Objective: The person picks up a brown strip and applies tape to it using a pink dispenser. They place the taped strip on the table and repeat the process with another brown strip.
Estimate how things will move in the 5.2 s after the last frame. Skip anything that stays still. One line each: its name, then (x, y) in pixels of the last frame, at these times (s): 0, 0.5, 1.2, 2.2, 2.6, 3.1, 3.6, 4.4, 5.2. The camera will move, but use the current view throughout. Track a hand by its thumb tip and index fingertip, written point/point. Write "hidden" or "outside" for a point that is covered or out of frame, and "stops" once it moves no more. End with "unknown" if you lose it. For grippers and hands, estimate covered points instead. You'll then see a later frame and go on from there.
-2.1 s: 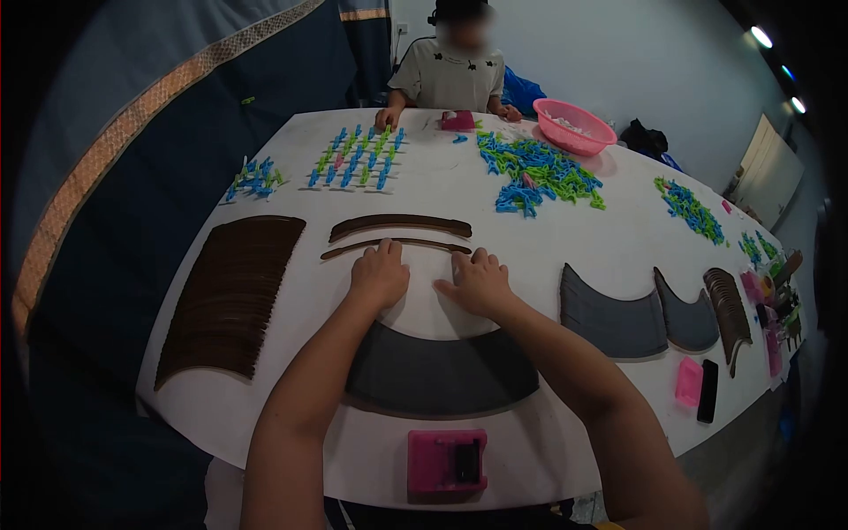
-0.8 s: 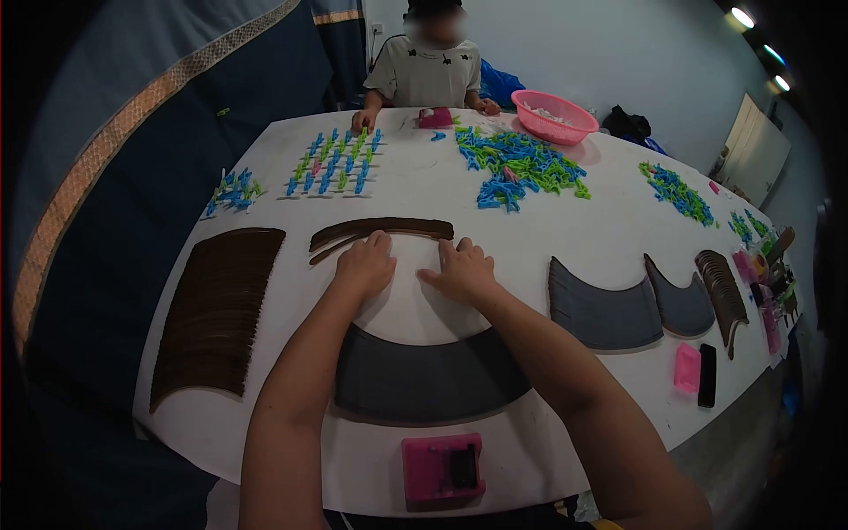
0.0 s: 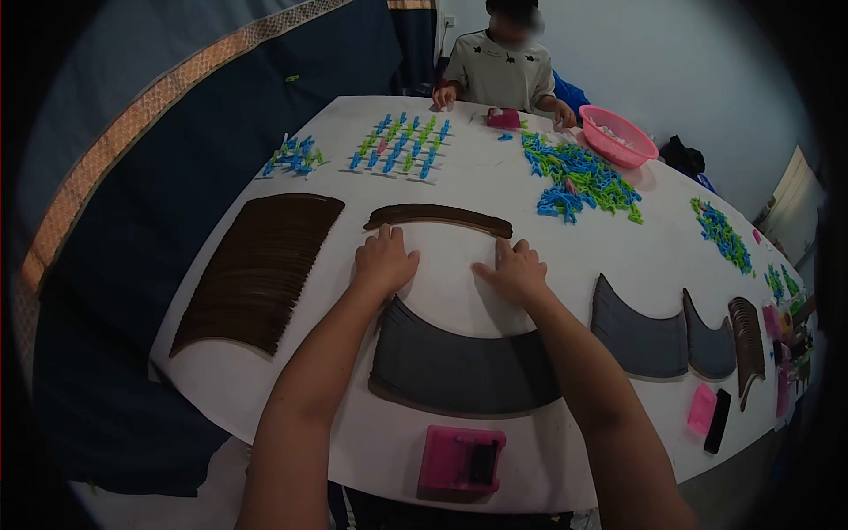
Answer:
left hand: (414, 255)/(392, 233) (367, 236)/(345, 214) (369, 238)/(351, 216) (349, 323)/(345, 315) (329, 395)/(325, 389) (336, 414)/(335, 407) (353, 413)/(348, 407) (388, 438)/(373, 449) (468, 468)/(471, 470)

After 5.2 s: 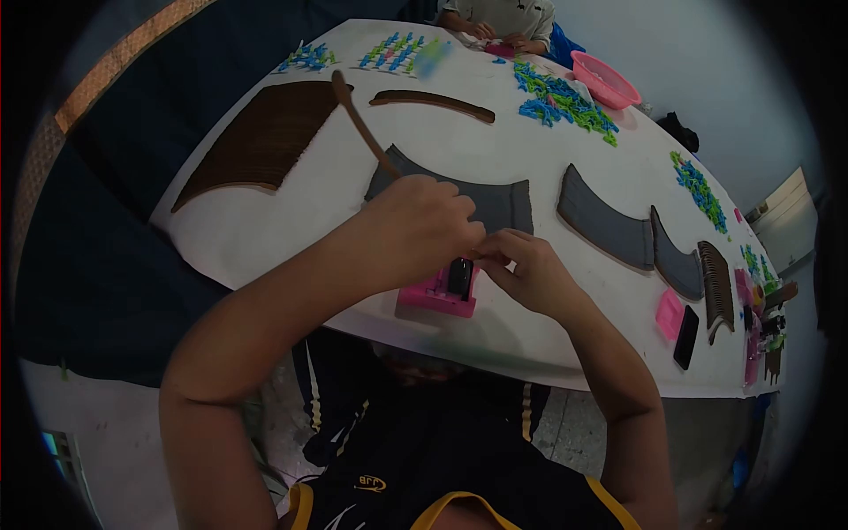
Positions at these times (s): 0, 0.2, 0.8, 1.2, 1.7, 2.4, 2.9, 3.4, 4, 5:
curved brown strip: (382, 156) (413, 154) (414, 159) (375, 241) (378, 245) (499, 280) (516, 284) (568, 267) (559, 245) (482, 205)
left hand: (449, 237)/(451, 237) (451, 245)/(443, 247) (442, 249)/(438, 250) (425, 268)/(438, 266) (430, 270)/(445, 265) (434, 269)/(453, 267) (436, 266)/(456, 265) (463, 270)/(474, 269) (454, 259)/(458, 240) (372, 203)/(378, 191)
right hand: (481, 264)/(482, 254) (469, 269)/(469, 260) (465, 273)/(462, 260) (489, 281)/(474, 272) (494, 283)/(476, 274) (589, 312)/(584, 305) (597, 314)/(593, 307) (650, 281)/(647, 272) (655, 252)/(650, 242) (606, 271)/(595, 266)

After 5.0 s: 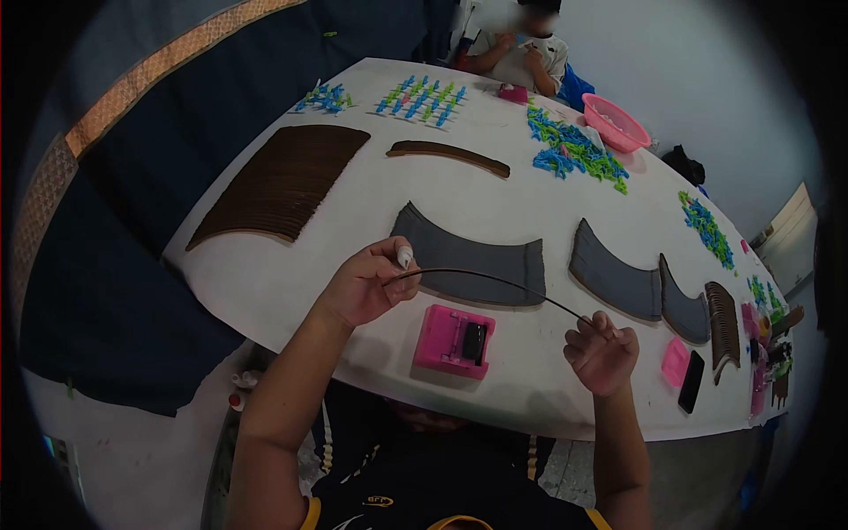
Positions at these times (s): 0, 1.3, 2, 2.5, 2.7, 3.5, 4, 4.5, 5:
curved brown strip: (500, 280) (463, 164) (447, 164) (451, 163) (451, 158) stops
left hand: (393, 276)/(398, 264) (420, 174)/(423, 166) (443, 193)/(437, 185) (446, 188)/(436, 172) (447, 184)/(437, 167) (449, 182)/(439, 163) (439, 183)/(424, 165) (427, 183)/(405, 165) (427, 183)/(404, 164)
right hand: (614, 336)/(603, 332) (527, 189)/(528, 186) (499, 196)/(505, 187) (477, 207)/(495, 192) (478, 199)/(497, 188) stops

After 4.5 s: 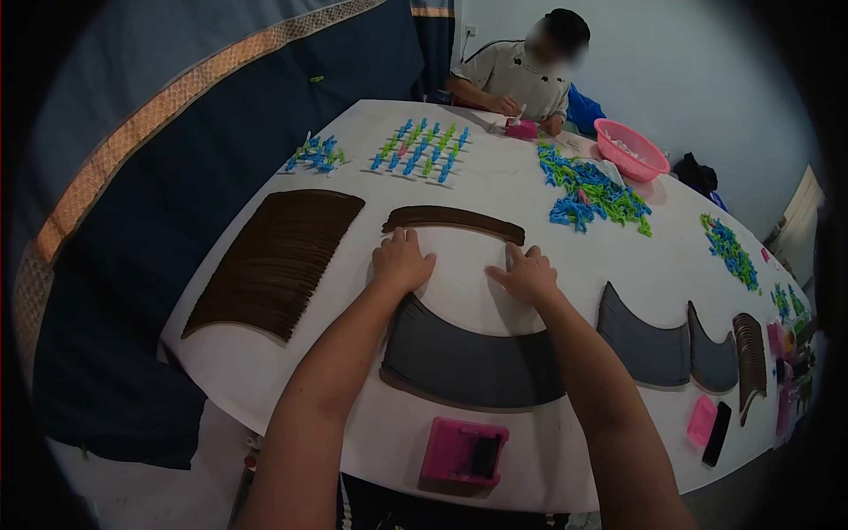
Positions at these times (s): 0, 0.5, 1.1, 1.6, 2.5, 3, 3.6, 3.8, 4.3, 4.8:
curved brown strip: hidden hidden hidden hidden (393, 372) (435, 364) (388, 405) (400, 433) (403, 438) (479, 451)
left hand: (431, 259)/(405, 236) (431, 258)/(404, 235) (404, 295)/(397, 290) (420, 393)/(415, 381) (461, 448)/(468, 449) (469, 453)/(459, 458) (441, 450)/(450, 452) (448, 454)/(460, 452) (455, 460)/(466, 458) (462, 459)/(472, 458)
right hand: (488, 272)/(509, 251) (492, 273)/(513, 250) (543, 407)/(546, 401) (550, 406)/(551, 403) (506, 455)/(510, 447) (487, 457)/(490, 450) (499, 454)/(496, 448) (512, 460)/(499, 457) (520, 459)/(505, 454) (576, 458)/(568, 457)

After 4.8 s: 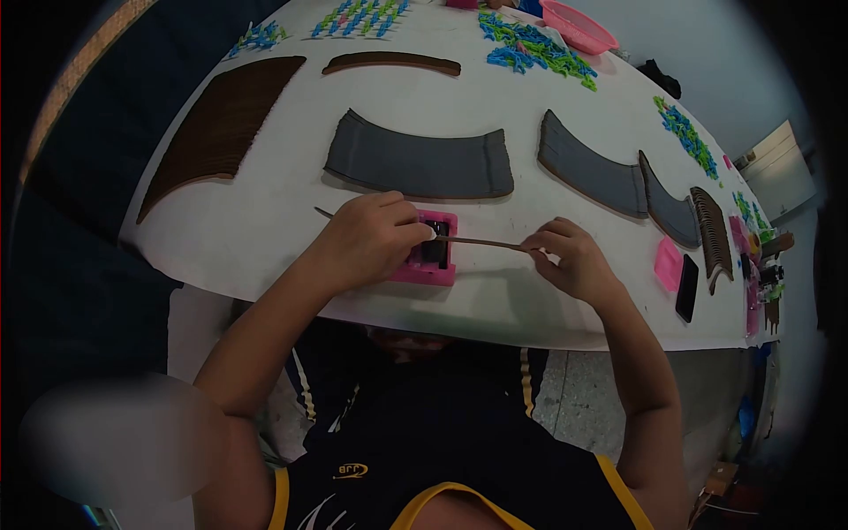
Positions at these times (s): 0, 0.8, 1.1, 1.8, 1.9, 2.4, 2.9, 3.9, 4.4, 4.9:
curved brown strip: (427, 237) (505, 242) (510, 243) (569, 173) (559, 177) (473, 94) (390, 52) (391, 68) (393, 60) (393, 59)
left hand: (409, 244)/(419, 238) (408, 236)/(427, 232) (412, 239)/(424, 236) (469, 230)/(472, 218) (462, 215)/(466, 206) (351, 121)/(356, 112) (335, 84)/(338, 74) (387, 96)/(377, 81) (390, 90)/(378, 75) unknown
right hand: (537, 255)/(527, 249) (594, 265)/(590, 258) (594, 267)/(590, 259) (672, 149)/(666, 138) (663, 158)/(659, 153) (609, 168)/(595, 153) (471, 66)/(474, 61) (426, 107)/(446, 94) (426, 98)/(446, 85) (425, 96)/(446, 83)

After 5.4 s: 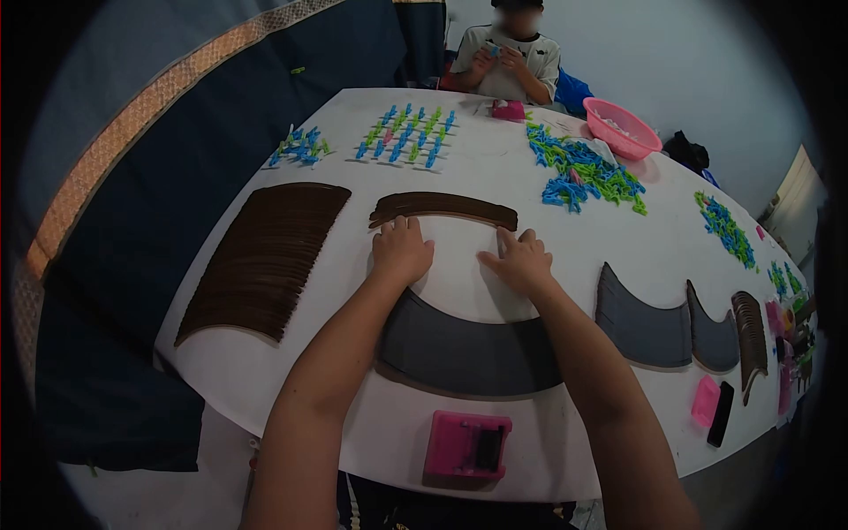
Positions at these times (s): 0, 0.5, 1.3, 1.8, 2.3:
pink plastic lid: (705, 403) (705, 403) (705, 403) (700, 396) (613, 433)
left hand: (429, 244)/(410, 225) (428, 243)/(410, 223) (402, 265)/(393, 255) (367, 374)/(366, 369) (430, 448)/(430, 420)
right hand: (481, 258)/(501, 233) (481, 257)/(502, 231) (554, 322)/(557, 300) (690, 408)/(697, 402) (635, 426)/(636, 407)

